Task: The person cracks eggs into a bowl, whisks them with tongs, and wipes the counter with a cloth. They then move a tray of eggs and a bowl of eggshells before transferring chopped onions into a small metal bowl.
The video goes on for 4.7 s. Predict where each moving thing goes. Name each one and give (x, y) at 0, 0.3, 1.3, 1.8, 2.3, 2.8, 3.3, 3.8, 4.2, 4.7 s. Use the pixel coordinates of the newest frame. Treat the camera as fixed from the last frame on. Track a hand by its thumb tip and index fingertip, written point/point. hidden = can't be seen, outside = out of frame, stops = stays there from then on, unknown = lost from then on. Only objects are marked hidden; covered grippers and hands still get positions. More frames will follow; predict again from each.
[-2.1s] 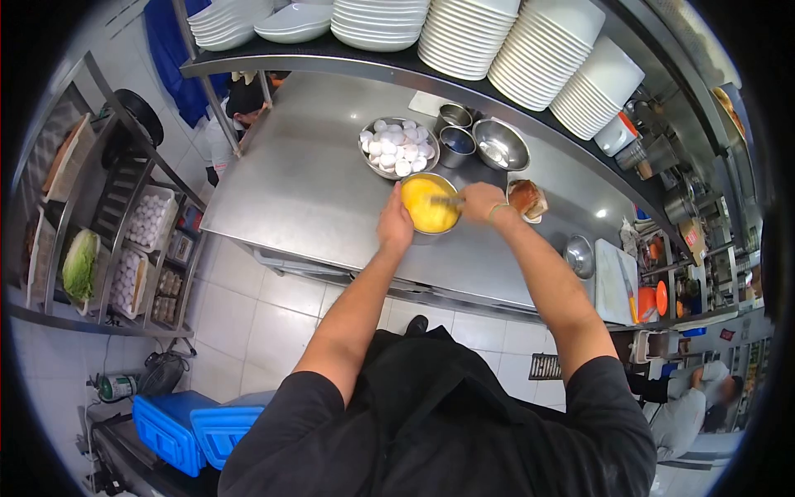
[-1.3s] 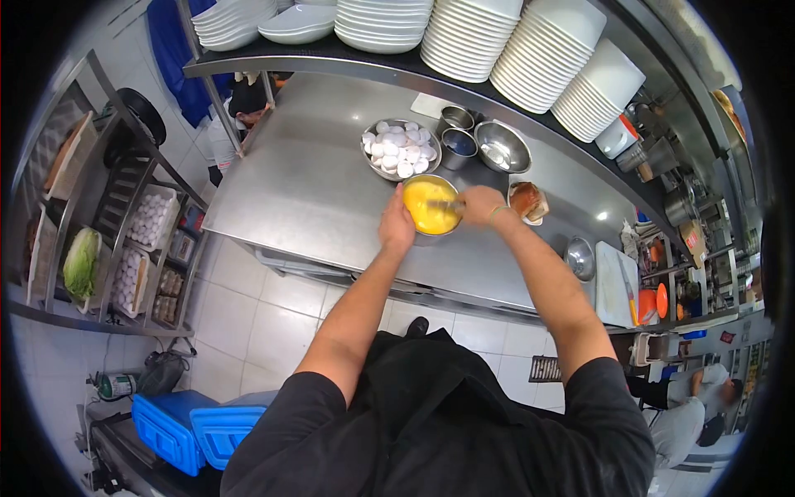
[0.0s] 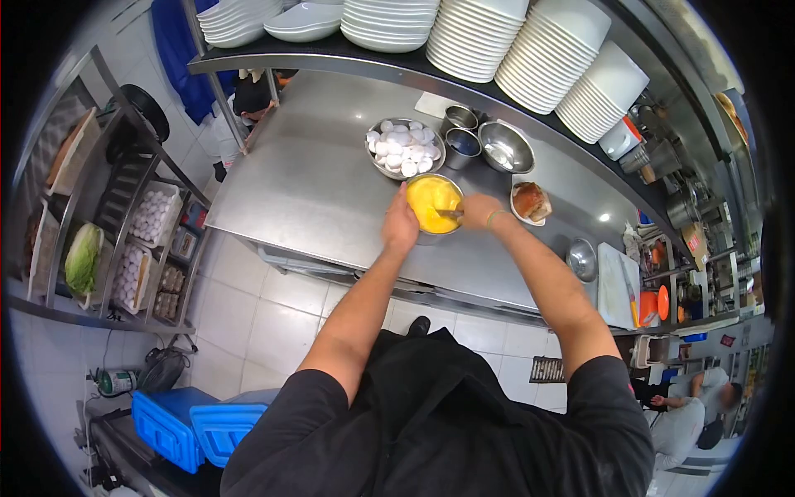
metal tongs: (452, 214) (452, 213) (448, 211) (454, 204) (452, 219) (452, 198) (452, 215) (453, 200) (449, 200) (450, 215)

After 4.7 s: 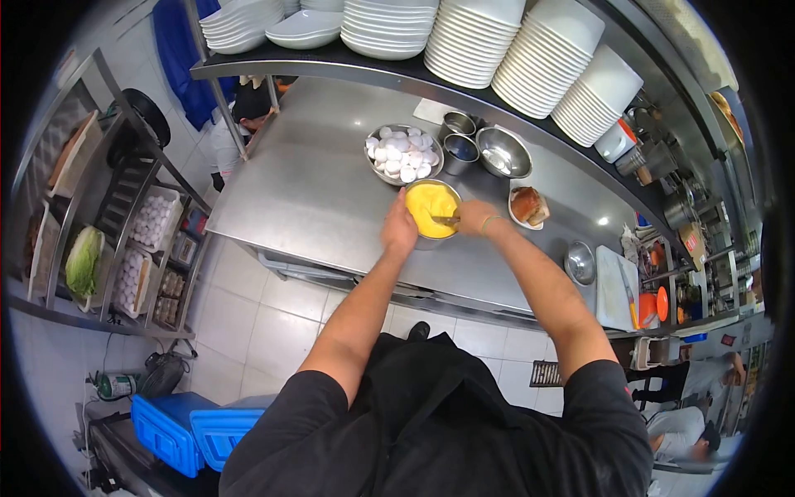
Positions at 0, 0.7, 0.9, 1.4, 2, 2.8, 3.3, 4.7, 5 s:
metal tongs: (448, 220) (445, 215) (444, 216) (451, 211) (453, 203) (444, 218) (448, 203) (450, 223) (451, 204)

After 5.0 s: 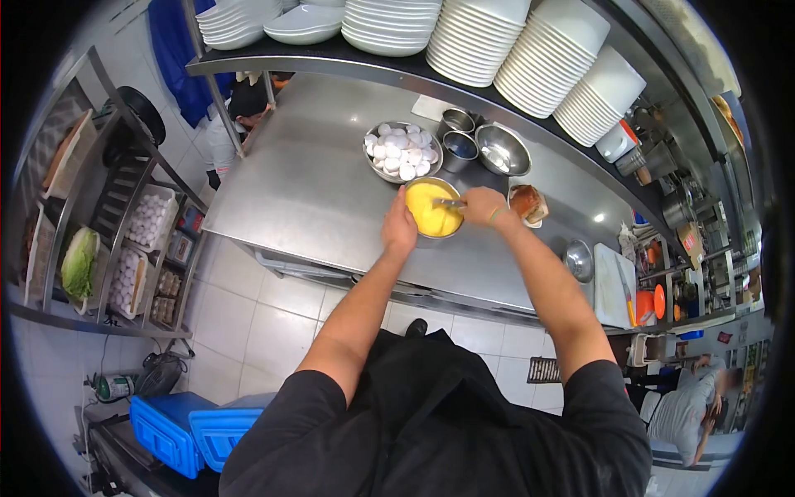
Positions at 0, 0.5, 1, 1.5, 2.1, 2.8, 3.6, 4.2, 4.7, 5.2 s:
metal tongs: (451, 203) (450, 206) (448, 218) (455, 214) (466, 225) (468, 216) (467, 212) (469, 216) (472, 217) (505, 225)
left hand: (406, 208)/(402, 187) (406, 208)/(402, 187) (406, 208)/(402, 186) (400, 202)/(386, 187) (277, 327)/(271, 319) (348, 368)/(343, 367) (346, 363)/(341, 362) (353, 366)/(350, 365) (367, 350)/(365, 353) (513, 227)/(513, 228)
right hand: (462, 212)/(466, 208) (458, 219)/(460, 214) (460, 229)/(460, 221) (472, 241)/(477, 233) (478, 252)/(482, 247) (484, 241)/(484, 239) (488, 234)/(487, 227) (489, 236)/(489, 232) (491, 236)/(492, 230) (516, 251)/(513, 236)

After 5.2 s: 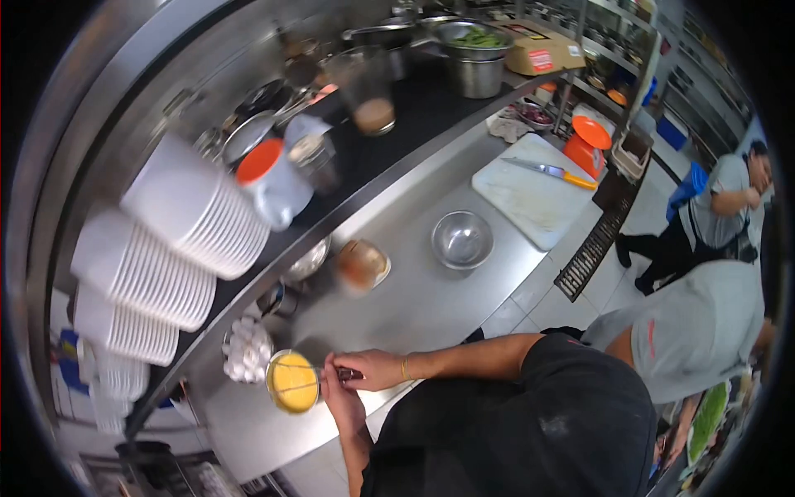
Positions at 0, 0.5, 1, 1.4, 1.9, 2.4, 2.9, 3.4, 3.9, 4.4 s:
metal tongs: (317, 375) (338, 346) (339, 350) (342, 353) (355, 355) (352, 331) (368, 327) (375, 333) (367, 321) (377, 341)
white wiping cloth: (504, 127) (504, 127) (500, 131) (495, 136) (474, 165) (408, 281) (388, 315) (392, 277) (385, 336) (388, 310)
left hand: (326, 366)/(335, 354) (351, 340)/(357, 342) (355, 351)/(364, 352) (360, 352)/(365, 351) (364, 356)/(370, 353) (372, 345)/(374, 347) (381, 346)/(374, 349) (385, 353)/(377, 355) (378, 349)/(369, 347) (384, 367)/(374, 367)
right hand: (345, 385)/(336, 369) (507, 142)/(509, 143) (505, 114)/(503, 117) (515, 108)/(507, 107) (487, 141)/(469, 136) (418, 243)/(388, 259) (361, 312)/(353, 314) (379, 262)/(374, 263) (370, 337)/(361, 333) (373, 293)/(370, 296)

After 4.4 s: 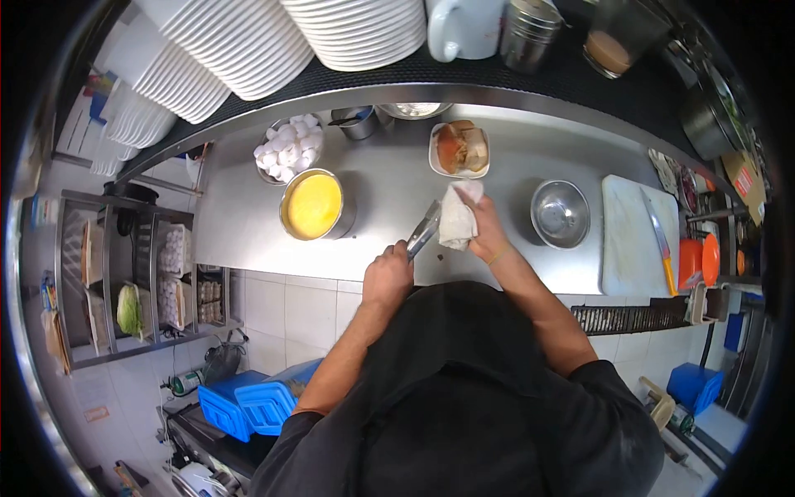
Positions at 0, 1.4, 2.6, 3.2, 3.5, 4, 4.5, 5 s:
metal tongs: (422, 231) (328, 296) (258, 284) (265, 236) stops
steel pot of beaten eggs: (316, 205) (316, 205) (310, 208) (330, 201) (325, 144) (298, 74) (305, 59) (329, 61)
white wiping cloth: (458, 215) (361, 241) (471, 227) stops
left hand: (408, 260)/(399, 251) (331, 321)/(320, 313) (275, 284)/(282, 293) (275, 236)/(283, 246) (274, 240)/(281, 250) stops
right hand: (459, 188)/(452, 188) (364, 260)/(351, 235) (330, 193)/(339, 192) (358, 194)/(356, 184) (357, 135)/(357, 130) (318, 59)/(319, 56) (308, 58)/(308, 56) (325, 62)/(327, 61)

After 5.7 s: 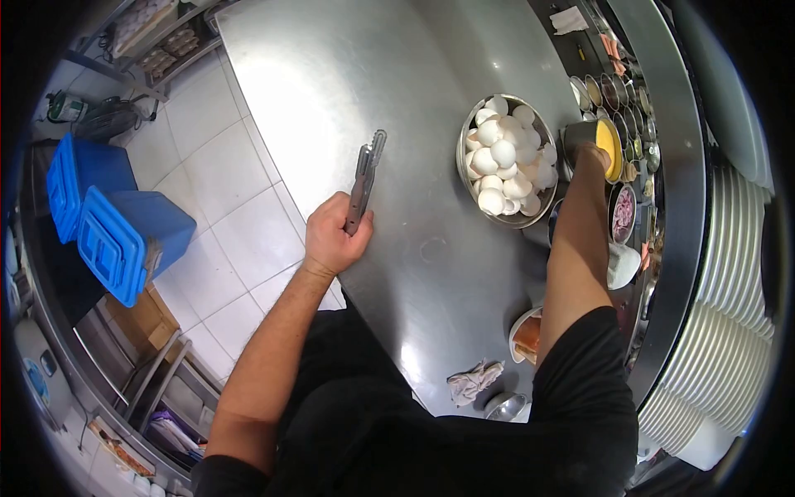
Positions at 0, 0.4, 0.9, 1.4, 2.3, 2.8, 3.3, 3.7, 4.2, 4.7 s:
metal tongs: (364, 184) (364, 183) (356, 180) (350, 176) (382, 299) (525, 444) (531, 446) (540, 442) (533, 430) (539, 446)
white wiping cloth: (475, 381) (475, 381) (475, 381) (485, 384) (468, 400) (482, 436) (494, 467) (465, 399) (466, 381) (454, 370)
left hand: (368, 214)/(351, 221) (366, 213)/(350, 222) (370, 212)/(358, 219) (358, 204)/(355, 213) (370, 321)/(355, 323) (518, 444)/(516, 430) (518, 458)/(524, 445) (462, 417)/(469, 406) (467, 418)/(472, 404) (461, 227)/(436, 201)
right hand: (587, 148)/(586, 150) (585, 146)/(578, 148) (533, 217)/(526, 221) (470, 376)/(493, 375) (449, 401)/(472, 393) (502, 470)/(520, 452) (519, 449)/(527, 447) (537, 442)/(545, 441) (524, 437)/(533, 435) (533, 451)/(543, 453)

